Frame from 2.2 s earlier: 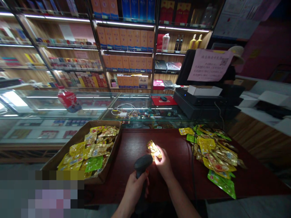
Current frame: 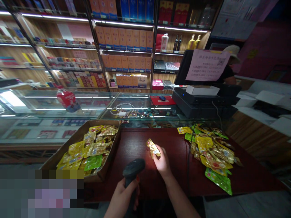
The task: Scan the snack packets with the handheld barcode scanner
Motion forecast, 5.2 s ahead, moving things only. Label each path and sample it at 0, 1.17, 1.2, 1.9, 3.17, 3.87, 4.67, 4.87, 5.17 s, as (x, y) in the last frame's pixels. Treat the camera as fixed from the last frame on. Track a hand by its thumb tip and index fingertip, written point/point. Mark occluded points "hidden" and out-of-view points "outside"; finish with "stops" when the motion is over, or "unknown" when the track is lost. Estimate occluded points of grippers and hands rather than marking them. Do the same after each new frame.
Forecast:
black handheld barcode scanner: (133, 170) (141, 172) (141, 171) (140, 168) hidden (133, 171) (132, 171) (129, 169) (130, 169)
gold foil snack packet: (153, 148) (154, 155) (154, 155) (152, 154) hidden hidden hidden hidden hidden
yellow snack packet: (184, 130) (184, 130) (184, 130) (184, 130) (176, 132) (157, 149) (147, 146) (117, 138) (94, 141)
left hand: (140, 177)/(138, 191) (140, 187)/(143, 187) (141, 186)/(143, 186) (144, 178)/(142, 182) unknown
right hand: (156, 154)/(155, 145) (160, 149)/(159, 144) (160, 149)/(158, 144) (158, 150)/(157, 145) (176, 133)/(176, 129) (159, 152)/(162, 141) (149, 148)/(151, 138) (120, 142)/(123, 129) (151, 130)/(152, 125)

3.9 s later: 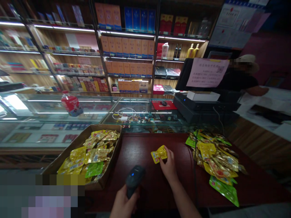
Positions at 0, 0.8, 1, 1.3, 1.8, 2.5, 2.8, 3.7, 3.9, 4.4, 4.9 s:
black handheld barcode scanner: (135, 177) (134, 178) (131, 176) (132, 175) (133, 176) (135, 177) (141, 177) (135, 178) (136, 178) (136, 178) (145, 182)
yellow snack packet: (159, 154) (149, 152) (119, 143) (96, 146) stops
green snack packet: (191, 142) (191, 142) (191, 142) (191, 142) (171, 147) (169, 149) (167, 149) (158, 154) (158, 154) (159, 155) (170, 152)
left hand: (141, 188)/(137, 192) (140, 185)/(137, 189) (137, 184)/(135, 190) (136, 184)/(135, 193) (138, 186)/(136, 191) (141, 187)/(138, 193) (146, 192)/(143, 193) (141, 193)/(138, 195) (140, 194)/(138, 195) (141, 194)/(138, 196) (148, 199)/(146, 200)
right hand: (161, 158)/(164, 147) (151, 154)/(153, 143) (122, 147)/(125, 134) (153, 135)/(154, 130) (167, 151)/(170, 145) (172, 151)/(170, 147) (168, 153)/(167, 148) (164, 160)/(159, 155) (166, 162)/(160, 155) (161, 158)/(164, 154) (170, 153)/(170, 147)

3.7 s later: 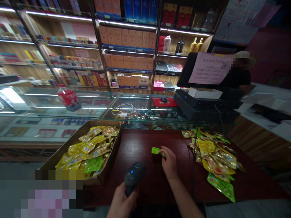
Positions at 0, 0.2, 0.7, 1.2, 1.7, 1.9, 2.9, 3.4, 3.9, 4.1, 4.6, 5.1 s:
black handheld barcode scanner: (135, 174) (135, 174) (136, 174) (144, 178) (143, 180) (140, 176) (137, 176) (137, 176) (138, 176) (138, 176) (138, 176) (136, 174)
green snack packet: (157, 151) (158, 150) (158, 152) (169, 149) (168, 150) (169, 150) (100, 141) stops
gold foil snack packet: hidden hidden hidden hidden hidden hidden hidden (178, 149) (165, 153) (160, 155) (151, 154) (121, 153)
gold and red snack packet: hidden hidden hidden hidden hidden hidden hidden hidden hidden (167, 157) (170, 144) (164, 146)
left hand: (140, 189)/(137, 191) (139, 190)/(137, 191) (140, 190)/(137, 192) (147, 195)/(145, 196) (146, 195)/(145, 195) (142, 191)/(141, 189) (140, 190)/(140, 191) (140, 189)/(139, 190) (141, 189)/(141, 188) (140, 190)/(141, 187) (141, 189)/(141, 188) (140, 186)/(138, 189)
right hand: (163, 157)/(158, 151) (165, 158)/(159, 151) (161, 154)/(164, 151) (169, 150)/(169, 144) stops

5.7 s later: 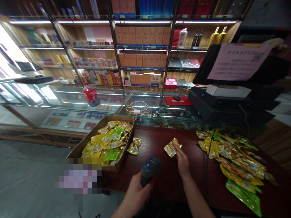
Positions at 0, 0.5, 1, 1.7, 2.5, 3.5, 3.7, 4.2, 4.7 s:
black handheld barcode scanner: (151, 169) (153, 171) (147, 168) (145, 169) (150, 171) (139, 165) (140, 166) (142, 166) (143, 166)
gold foil snack packet: (135, 146) (135, 146) (135, 146) (146, 143) (163, 145) hidden hidden hidden hidden
gold and red snack packet: (172, 148) (170, 149) (133, 128) hidden hidden hidden hidden hidden hidden
yellow snack packet: (212, 147) (212, 147) (212, 147) (212, 147) (212, 147) (212, 147) (212, 147) (188, 140) (181, 146)
bunch of yellow and gold snack packets: hidden hidden hidden hidden hidden hidden (202, 142) (198, 142) (187, 139)
left hand: (152, 184)/(152, 182) (155, 185)/(154, 184) (151, 174)/(149, 177) (150, 177)/(148, 178) (148, 186)/(152, 180) (144, 173)/(142, 179) (146, 174)/(142, 181) (147, 174)/(144, 178) (148, 175)/(145, 178)
right hand: (176, 151)/(173, 144) (174, 152)/(170, 146) (136, 127)/(141, 115) (146, 142)/(148, 139) (169, 143)/(168, 141) (144, 123)/(143, 120) (183, 132)/(185, 128) (184, 141)/(187, 135) (179, 149)/(180, 144)

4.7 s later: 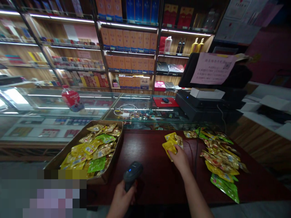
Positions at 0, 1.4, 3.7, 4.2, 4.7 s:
black handheld barcode scanner: (133, 173) (139, 153) (139, 176) (139, 175) (136, 179)
yellow snack packet: (170, 148) (151, 153) (153, 151) stops
left hand: (138, 183)/(135, 186) (150, 159)/(143, 158) (139, 192)/(142, 190) (138, 193)/(141, 189) (133, 199)/(138, 196)
right hand: (169, 151)/(170, 146) (155, 150)/(153, 149) (150, 162)/(150, 145) unknown

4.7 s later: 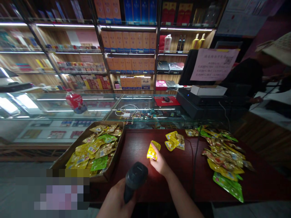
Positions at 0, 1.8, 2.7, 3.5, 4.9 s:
black handheld barcode scanner: (135, 177) hidden (139, 173) stops

